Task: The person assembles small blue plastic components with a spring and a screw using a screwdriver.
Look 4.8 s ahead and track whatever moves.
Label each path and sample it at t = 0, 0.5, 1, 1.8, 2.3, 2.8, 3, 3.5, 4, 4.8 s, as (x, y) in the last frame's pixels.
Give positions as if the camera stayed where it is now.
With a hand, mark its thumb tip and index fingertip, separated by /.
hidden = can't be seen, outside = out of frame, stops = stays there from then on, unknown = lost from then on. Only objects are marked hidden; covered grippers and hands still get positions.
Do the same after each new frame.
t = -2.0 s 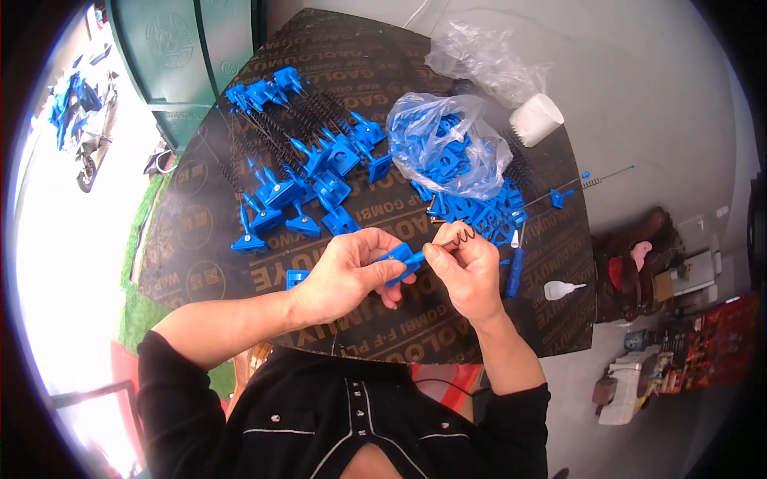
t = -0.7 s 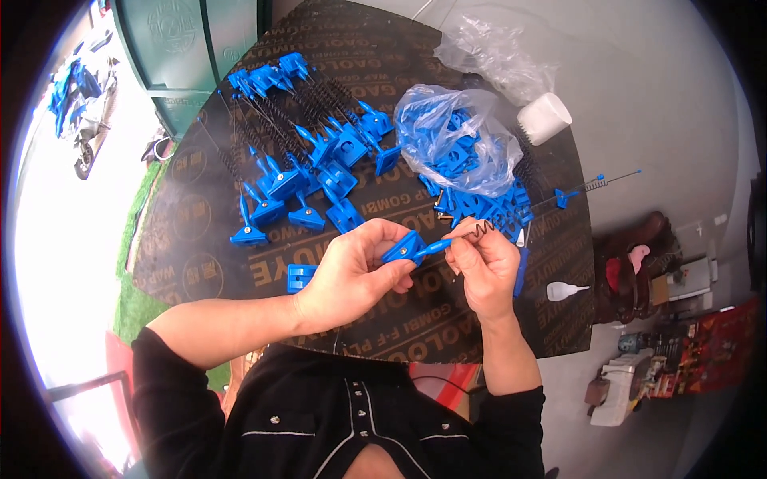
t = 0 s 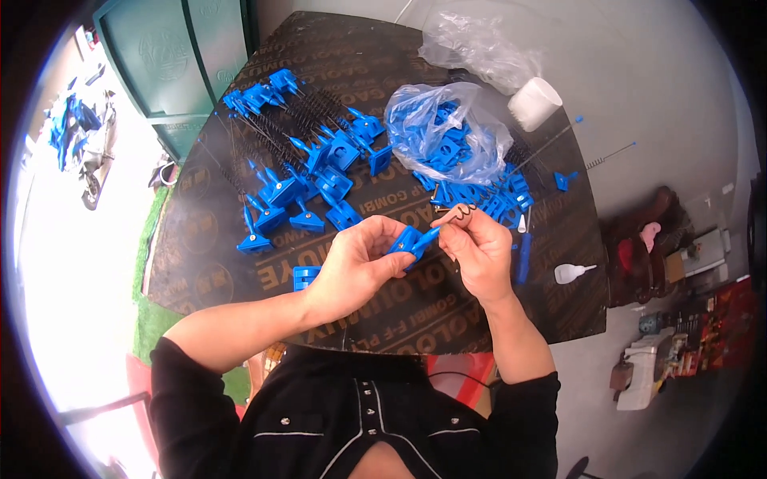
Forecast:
blue plastic clamp with black spring antenna: (415, 242) (403, 205) (400, 196) (412, 231) (417, 226) (413, 239) (413, 242) stops
left hand: (410, 257)/(409, 238) (399, 220)/(399, 206) (392, 206)/(396, 196) (393, 224)/(419, 231) (403, 236)/(412, 223) (410, 250)/(407, 233) (411, 254)/(408, 237) (411, 254)/(404, 241) (411, 254)/(403, 242) (411, 248)/(407, 225)
right hand: (444, 228)/(438, 226) (460, 205)/(440, 197) (451, 201)/(434, 200) (449, 206)/(432, 206) (455, 216)/(442, 204) (448, 229)/(442, 217) (447, 230)/(441, 222) (436, 238)/(435, 232) (435, 242)/(437, 243) (435, 237)/(436, 236)

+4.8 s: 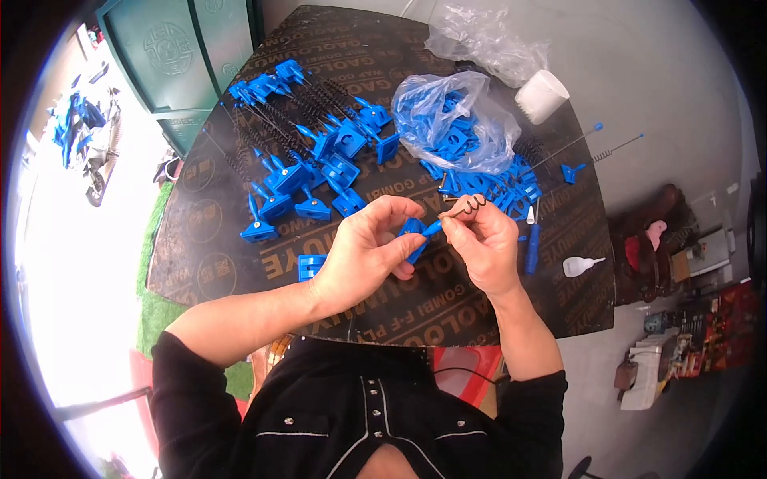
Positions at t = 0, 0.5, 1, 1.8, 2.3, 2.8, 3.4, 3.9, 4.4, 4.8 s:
left hand: (419, 235)/(415, 213) (413, 241)/(412, 235) (416, 239)/(415, 233) (410, 246)/(418, 214) (410, 247)/(415, 216) (409, 242)/(414, 210) (410, 243)/(413, 212) (410, 243)/(411, 209) (409, 234)/(412, 209) (390, 242)/(405, 204)
right hand: (444, 225)/(445, 224) (428, 229)/(432, 230) (424, 229)/(434, 232) (439, 219)/(441, 220) (440, 218)/(446, 224) (434, 221)/(444, 221) (431, 224)/(443, 221) (444, 220)/(446, 213) (452, 215)/(451, 218) (453, 219)/(452, 225)

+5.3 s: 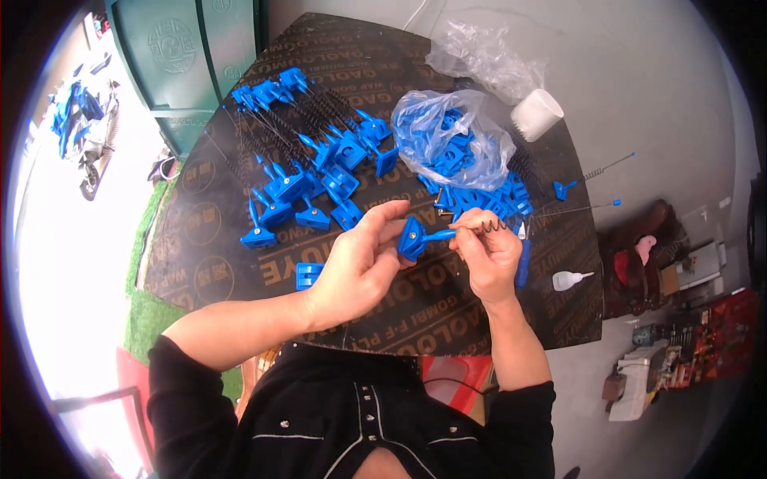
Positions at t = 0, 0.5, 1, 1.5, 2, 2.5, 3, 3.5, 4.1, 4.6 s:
left hand: (390, 250)/(404, 208) (392, 248)/(408, 203) (402, 251)/(406, 219) (397, 247)/(401, 223) (398, 240)/(404, 222) (397, 232)/(403, 219) (395, 227)/(403, 217) (392, 225)/(410, 225) (392, 225)/(407, 224) (398, 237)/(409, 227)
right hand: (456, 232)/(454, 237) (469, 235)/(466, 233) (447, 232)/(444, 232) (445, 229)/(441, 226) (448, 230)/(441, 223) (452, 224)/(441, 221) (452, 222)/(443, 221) (450, 223)/(443, 221) (447, 223)/(442, 222) (441, 227)/(440, 215)

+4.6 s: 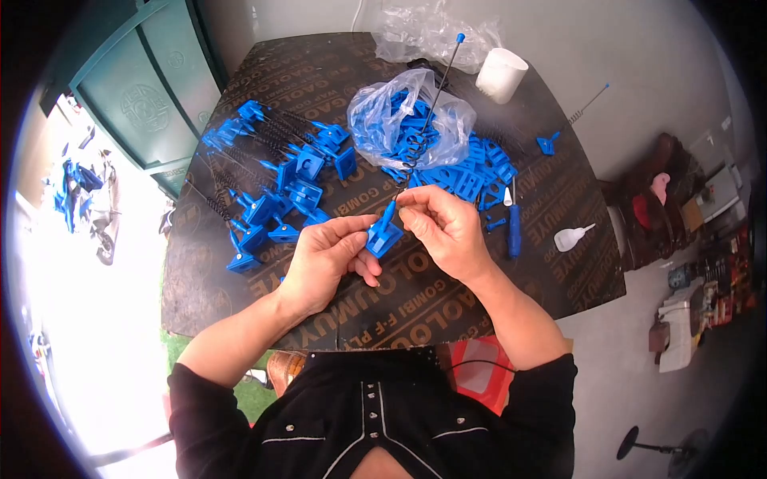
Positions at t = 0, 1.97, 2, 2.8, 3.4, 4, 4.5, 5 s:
blue plastic clamp with black spring antenna: (383, 232) (368, 228) (366, 228) (363, 226) (366, 225) (363, 222) (366, 222) (372, 229)
blue-handled screwdriver: (514, 217) (517, 217) (514, 216) (431, 274) (429, 273) (429, 264) (431, 255) (439, 259)
left hand: (365, 233)/(379, 222) (356, 224)/(371, 216) (354, 223)/(370, 216) (350, 220)/(369, 213) (352, 220)/(368, 210) (351, 220)/(364, 204) (354, 220)/(362, 207) (360, 231)/(369, 217)
right hand: (403, 214)/(402, 202) (514, 237)/(524, 234) (515, 237)/(525, 234) (450, 292)/(448, 272) (447, 290)/(445, 270) (453, 275)/(439, 269) (451, 271)/(441, 248) (462, 267)/(453, 254)

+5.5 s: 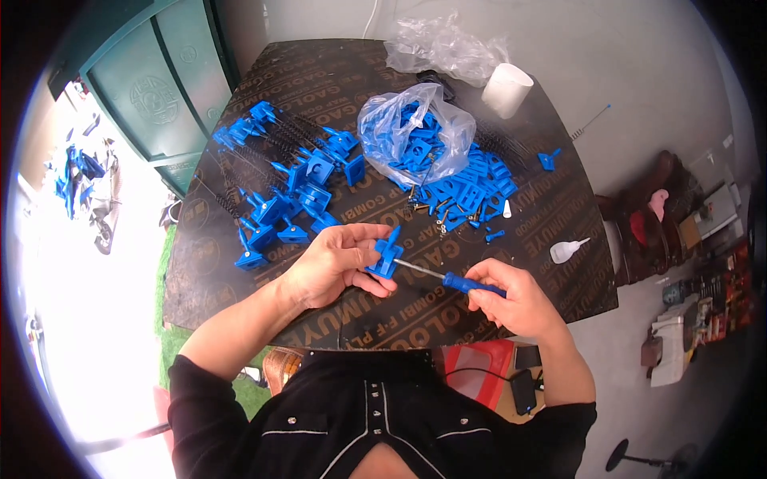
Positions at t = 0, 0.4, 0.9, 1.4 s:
left hand: (376, 251)/(388, 233) (383, 263)/(401, 237) (387, 270)/(402, 230) (381, 261)/(392, 218)
right hand: (473, 296)/(469, 287) (479, 302)/(472, 291) (484, 300)/(471, 295) (487, 279)/(479, 276)

